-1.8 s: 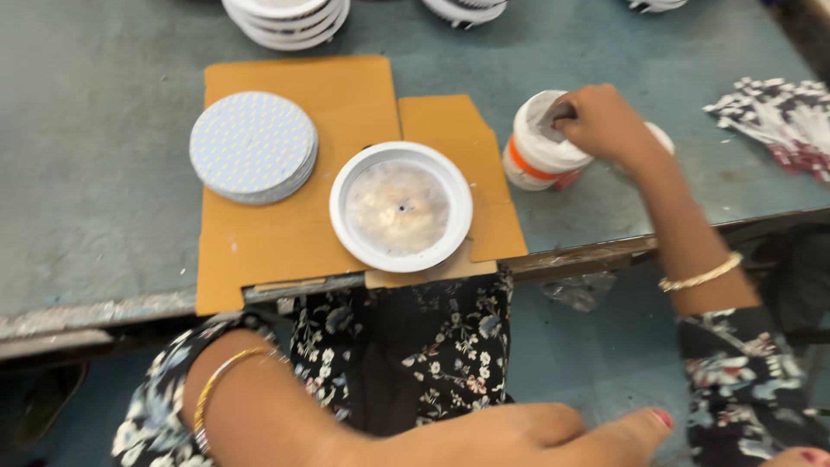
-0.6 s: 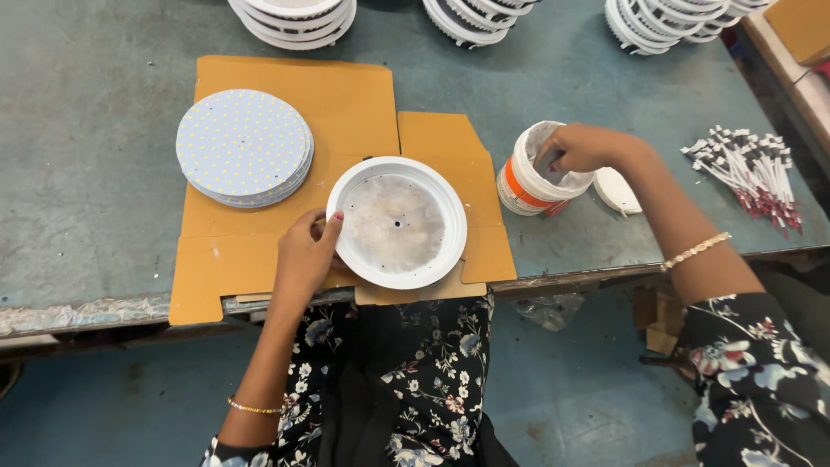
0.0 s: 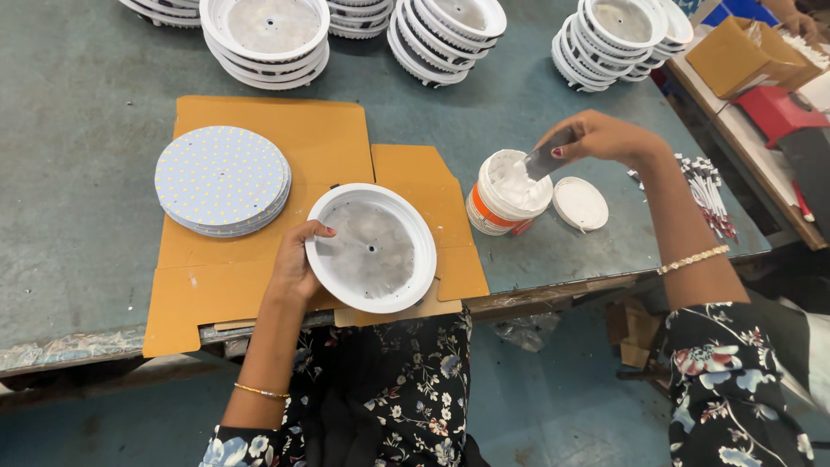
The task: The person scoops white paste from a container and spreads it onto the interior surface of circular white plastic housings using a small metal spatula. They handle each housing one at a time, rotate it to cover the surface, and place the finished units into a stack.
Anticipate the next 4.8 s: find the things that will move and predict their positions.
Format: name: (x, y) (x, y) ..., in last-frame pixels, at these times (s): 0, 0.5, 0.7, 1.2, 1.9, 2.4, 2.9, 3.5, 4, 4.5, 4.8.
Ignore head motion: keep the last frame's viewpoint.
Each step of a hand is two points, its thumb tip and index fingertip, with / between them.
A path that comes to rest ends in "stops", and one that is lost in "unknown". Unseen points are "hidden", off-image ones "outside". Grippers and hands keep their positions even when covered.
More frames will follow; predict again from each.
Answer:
round white plastic housing: (371, 248) (382, 239) (381, 239) (380, 239) (380, 238) (374, 247) (376, 251) (403, 264) (415, 273) (417, 257) (416, 253)
small metal spatula: (550, 154) (513, 181) (522, 180) (546, 151) (536, 160) (450, 201) (394, 241) (441, 238) (433, 234) (408, 289) (422, 304)
left hand: (328, 230)/(342, 216) (334, 227)/(353, 216) (333, 225)/(350, 216) (332, 224)/(350, 217) (330, 222)/(348, 216) (323, 223)/(337, 210) (328, 230)/(336, 210) (375, 247)/(363, 219) (393, 251)/(383, 224) (389, 219)/(387, 205) (387, 207)/(386, 197)
right hand: (556, 157)/(537, 152) (521, 187)/(499, 186) (527, 185)/(507, 183) (546, 156)/(533, 144) (531, 161)/(535, 146) (458, 212)/(451, 189) (412, 278)/(391, 252) (443, 236)/(444, 244) (426, 238)/(425, 227) (419, 301)/(395, 276) (448, 313)/(418, 300)

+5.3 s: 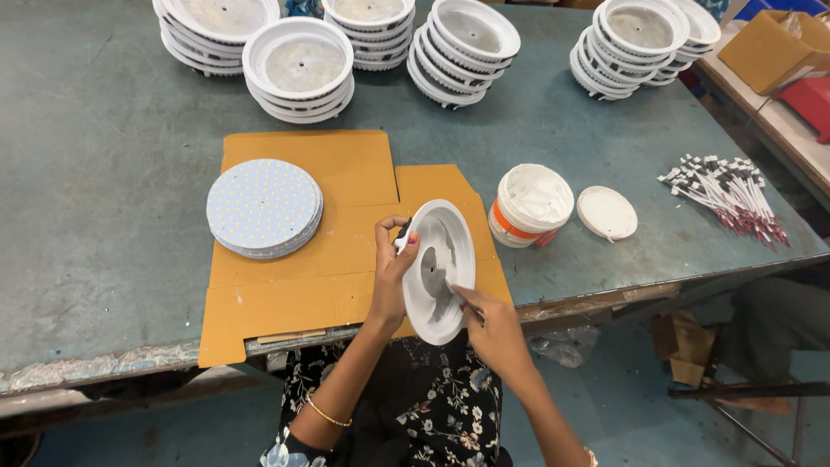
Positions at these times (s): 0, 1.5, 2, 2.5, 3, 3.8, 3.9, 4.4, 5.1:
round white plastic housing: (437, 271) (435, 287) (437, 288) (432, 283) (427, 279) stops
small metal spatula: (456, 297) (449, 261) (469, 258) (453, 257) (433, 244) (442, 300) (441, 317) (457, 299) (422, 322)
left hand: (414, 237)/(408, 223) (411, 272)/(397, 252) (412, 279)/(399, 256) (404, 276)/(390, 253) (397, 266)/(385, 247) (390, 258)/(380, 243) (392, 259)/(380, 244) (391, 266)/(379, 250) (387, 272)/(375, 255)
right hand: (467, 306)/(455, 284) (457, 271)/(453, 254) (460, 259)/(465, 267) (450, 257)/(452, 252) (432, 254)/(426, 239) (440, 300)/(425, 284) (445, 318)/(428, 302) (462, 305)/(447, 287) (420, 323)/(421, 316)

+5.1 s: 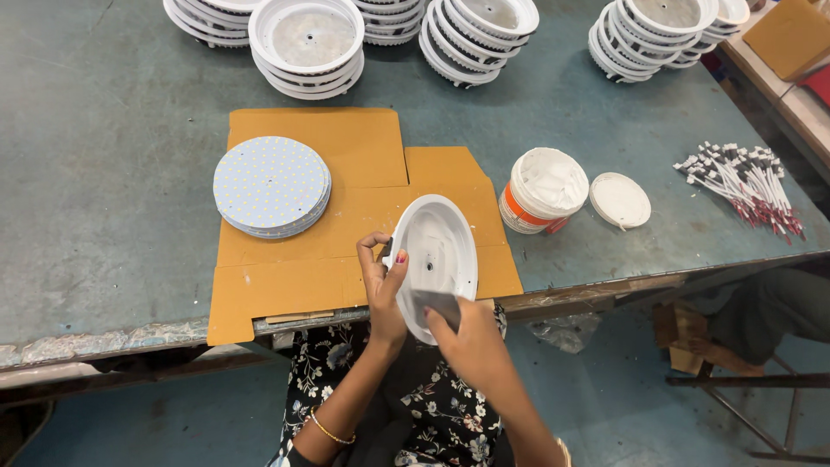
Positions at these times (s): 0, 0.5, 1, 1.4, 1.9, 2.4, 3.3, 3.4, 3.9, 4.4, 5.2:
round white plastic housing: (433, 267) (424, 265) (413, 258) (402, 259) stops
small metal spatula: (434, 309) (425, 316) (569, 164) (555, 170) (575, 169) (601, 191) (477, 208) (451, 226) (441, 294) (492, 244) (465, 285)
round LED circuit board: (270, 182) (270, 182) (270, 182) (270, 182) (270, 185) (263, 167) (420, 265) (417, 267) (415, 278) (435, 298) (425, 289)
left hand: (401, 257)/(389, 240) (380, 236)/(375, 227) (373, 221)/(334, 199) (341, 194)/(282, 137) (326, 184)/(271, 136) (204, 131)/(252, 110) (367, 231)/(424, 212) (370, 238)/(423, 216) (375, 255)/(422, 236) (424, 272)/(447, 228) (398, 242)/(447, 237)
right hand: (432, 310)/(433, 303) (451, 318)/(416, 295) (567, 176)/(567, 155) (551, 186)/(556, 151) (572, 175)/(585, 152) (596, 193)/(622, 174) (479, 220)/(479, 199) (457, 242)/(453, 208) (451, 310)/(436, 274) (481, 243)/(481, 241) (473, 286)/(456, 269)

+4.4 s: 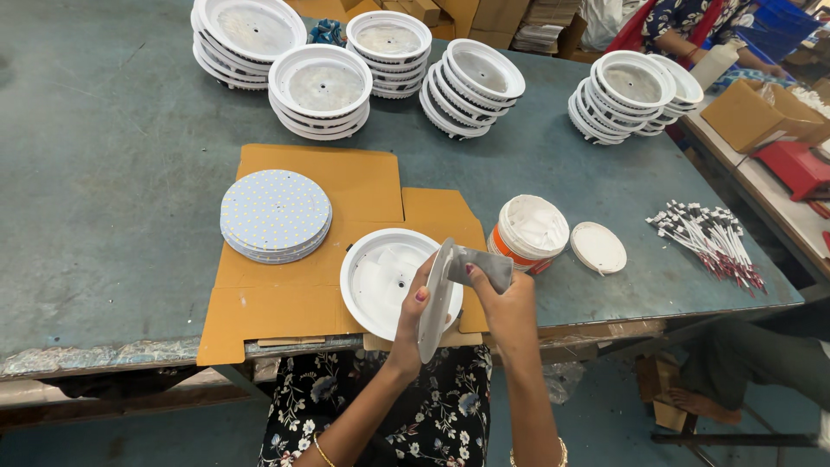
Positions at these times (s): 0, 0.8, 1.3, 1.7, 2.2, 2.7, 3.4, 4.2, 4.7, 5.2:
small metal spatula: (481, 270) (452, 303) (454, 313) (464, 305) (460, 315) (453, 294) (435, 294) (446, 299) (441, 291) (461, 258)
round LED circuit board: (437, 300) (429, 296) (419, 295) (430, 283) (437, 268) (422, 277) (427, 287) (417, 274) (413, 286) (420, 288)
left hand: (421, 290)/(441, 253) (396, 263)/(440, 262) (382, 259)/(424, 255) (403, 266)/(433, 248) (437, 282)/(438, 232) (409, 277)/(419, 236) (402, 277)/(424, 252) (412, 281)/(418, 234) (376, 282)/(410, 263) (382, 282)/(422, 263)
right hand: (472, 268)/(472, 268) (464, 307)/(449, 289) (468, 320)/(449, 299) (462, 311)/(458, 297) (457, 321)/(458, 318) (450, 297)/(452, 288) (450, 305)/(434, 280) (444, 303)/(440, 304) (448, 294)/(437, 273) (459, 270)/(456, 251)

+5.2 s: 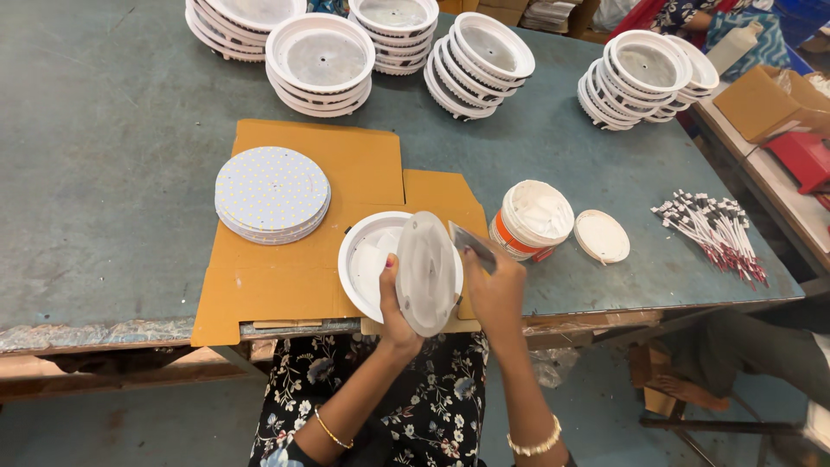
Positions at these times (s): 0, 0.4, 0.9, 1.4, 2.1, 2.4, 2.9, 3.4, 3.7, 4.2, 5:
small metal spatula: (473, 246) (459, 288) (456, 272) (481, 272) (471, 273) stops
round LED circuit board: (427, 274) (426, 275) (445, 281) (396, 249) (371, 284) (367, 288) (367, 301) (361, 307) (344, 299) (340, 270) (406, 336)
red-handled screwdriver: (541, 256) (541, 256) (541, 256) (541, 256) (545, 258) (554, 268) (488, 311) (464, 331) (584, 297) (544, 278) (548, 282)
left hand: (387, 265)/(428, 247) (387, 262)/(431, 250) (408, 261)/(449, 255) (411, 282)/(386, 203) (405, 354)/(407, 247) (401, 361)/(407, 253) (398, 375)/(408, 290) (391, 384)/(402, 304) (381, 371)/(392, 296) (309, 273)/(351, 232) (367, 300)/(415, 305)
right hand: (467, 256)/(465, 237) (459, 289)/(455, 269) (452, 280)/(447, 256) (479, 271)/(474, 278) (552, 265)/(548, 253) (563, 278)/(562, 264) (484, 319)/(498, 299) (458, 340)/(476, 316) (570, 301)/(594, 292) (537, 279)/(551, 262) (446, 303)/(448, 288)

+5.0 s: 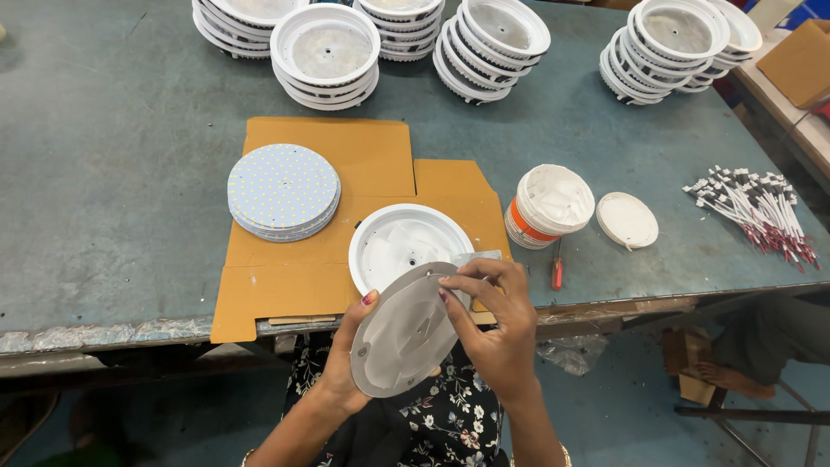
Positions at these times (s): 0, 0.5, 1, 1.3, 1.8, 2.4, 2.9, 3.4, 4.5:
round LED circuit board: (410, 330) (409, 331) (409, 330) (410, 331) (408, 332) (413, 330) (430, 331) (455, 326) hidden
left hand: (367, 296)/(420, 297) (363, 296)/(415, 298) (365, 295)/(419, 298) (367, 296)/(420, 298) (365, 296)/(418, 297) (368, 289)/(424, 289) (386, 286)/(441, 290) (409, 281)/(461, 285) unknown
right hand: (446, 297)/(446, 281) (439, 302)/(434, 282) (438, 299)/(431, 279) (439, 300)/(431, 280) (440, 303)/(431, 284) (452, 302)/(444, 283) (465, 303)/(457, 281) (633, 310)/(635, 294) (673, 396)/(663, 388)

